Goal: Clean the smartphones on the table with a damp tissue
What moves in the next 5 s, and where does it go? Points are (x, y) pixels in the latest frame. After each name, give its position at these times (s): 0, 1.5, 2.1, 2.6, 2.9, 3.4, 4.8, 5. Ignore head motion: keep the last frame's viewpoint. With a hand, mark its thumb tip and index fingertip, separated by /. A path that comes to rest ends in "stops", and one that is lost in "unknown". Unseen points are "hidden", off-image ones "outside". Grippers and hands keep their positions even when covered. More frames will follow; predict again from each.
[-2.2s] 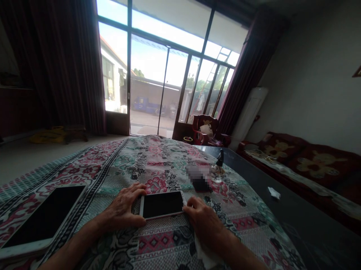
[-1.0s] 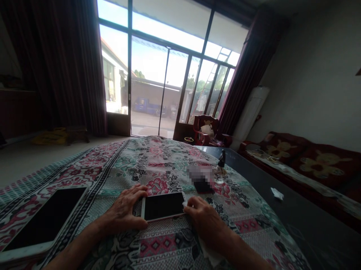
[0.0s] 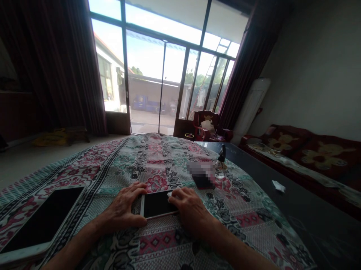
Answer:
white tissue: (170, 195) (163, 190) (172, 188) (156, 194) (148, 198) (149, 208) (171, 199) (180, 197)
right hand: (176, 206)/(168, 204) (163, 207)/(157, 198) (178, 199)/(171, 192) (160, 210)/(151, 204) (152, 215)/(144, 209) (155, 224)/(146, 225) (174, 210)/(170, 215) (186, 204)/(181, 209)

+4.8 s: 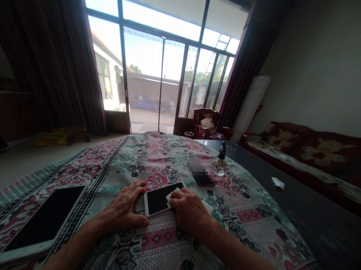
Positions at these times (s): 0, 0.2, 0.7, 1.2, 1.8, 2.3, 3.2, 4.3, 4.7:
white tissue: (171, 197) (180, 194) (159, 196) (171, 188) (165, 191) (170, 193) (177, 191) (153, 197) (173, 185)
left hand: (145, 222)/(147, 193) (147, 220)/(148, 191) (148, 217)/(149, 191) (150, 217)/(150, 191) (147, 215)/(148, 191) stops
right hand: (175, 207)/(171, 211) (186, 201)/(181, 206) (160, 217)/(154, 207) (175, 198)/(169, 189) (168, 203)/(163, 197) (168, 213)/(165, 198) (177, 207)/(173, 197) (153, 220)/(150, 207) (176, 195)/(171, 191)

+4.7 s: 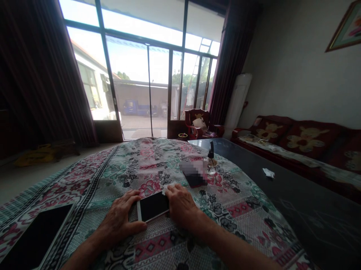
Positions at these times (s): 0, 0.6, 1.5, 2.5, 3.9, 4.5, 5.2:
white tissue: (165, 190) (154, 193) (145, 209) (150, 206) (151, 203) (167, 195) (146, 204)
left hand: (143, 223)/(141, 199) (142, 221)/(140, 199) (137, 226)/(140, 200) (139, 222)/(143, 197) (139, 221)/(143, 197) (142, 221)/(143, 196) (139, 220)/(142, 197)
right hand: (169, 200)/(164, 197) (151, 212)/(149, 198) (151, 229)/(142, 227) (146, 228)/(142, 224) (149, 222)/(143, 217) (171, 203)/(164, 197) (143, 227)/(139, 214)

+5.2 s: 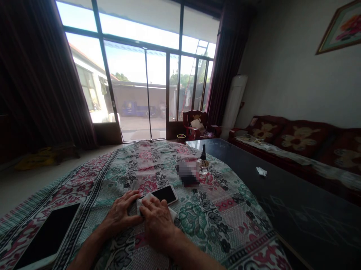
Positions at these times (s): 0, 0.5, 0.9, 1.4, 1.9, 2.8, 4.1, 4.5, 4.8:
white tissue: (144, 202) (163, 189) (161, 190) (151, 196) (165, 189) (169, 193) (157, 191) (142, 199) (167, 188)
right hand: (142, 221)/(138, 211) (164, 200)/(158, 192) (162, 201)/(157, 192) (151, 211)/(146, 203) (165, 202)/(162, 190) (167, 205)/(166, 194) (155, 205)/(154, 194) (139, 214)/(137, 202) (166, 195)/(164, 187)

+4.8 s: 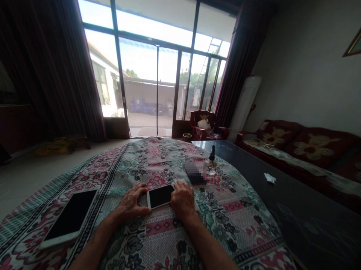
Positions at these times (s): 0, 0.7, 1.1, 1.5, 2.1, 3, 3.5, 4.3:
white tissue: (175, 184) (152, 194) (161, 185) (159, 199) (155, 187) (169, 187) (152, 189) (173, 185)
right hand: (174, 191)/(173, 183) (148, 203)/(146, 201) (155, 196)/(153, 190) (158, 214)/(152, 207) (153, 198)/(148, 195) (172, 192)/(168, 188) (150, 202)/(146, 196) (178, 189)/(171, 188)

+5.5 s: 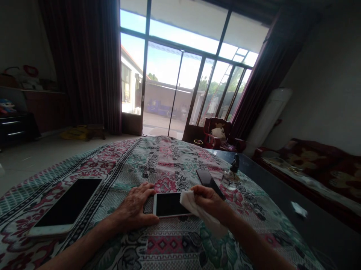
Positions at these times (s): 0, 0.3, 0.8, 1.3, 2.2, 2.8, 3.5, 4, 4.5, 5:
white tissue: (196, 208) (189, 200) (187, 193) (161, 204) (181, 208) (172, 196) (167, 193) (156, 213) (158, 194) (156, 200)
right hand: (195, 196)/(189, 196) (196, 198)/(188, 200) (195, 200)/(182, 197) (167, 224)/(160, 211) (192, 219)/(181, 216) (178, 208)/(171, 201) (173, 204)/(166, 197) (163, 221)/(156, 220) (163, 208)/(156, 199) (159, 215)/(154, 209)

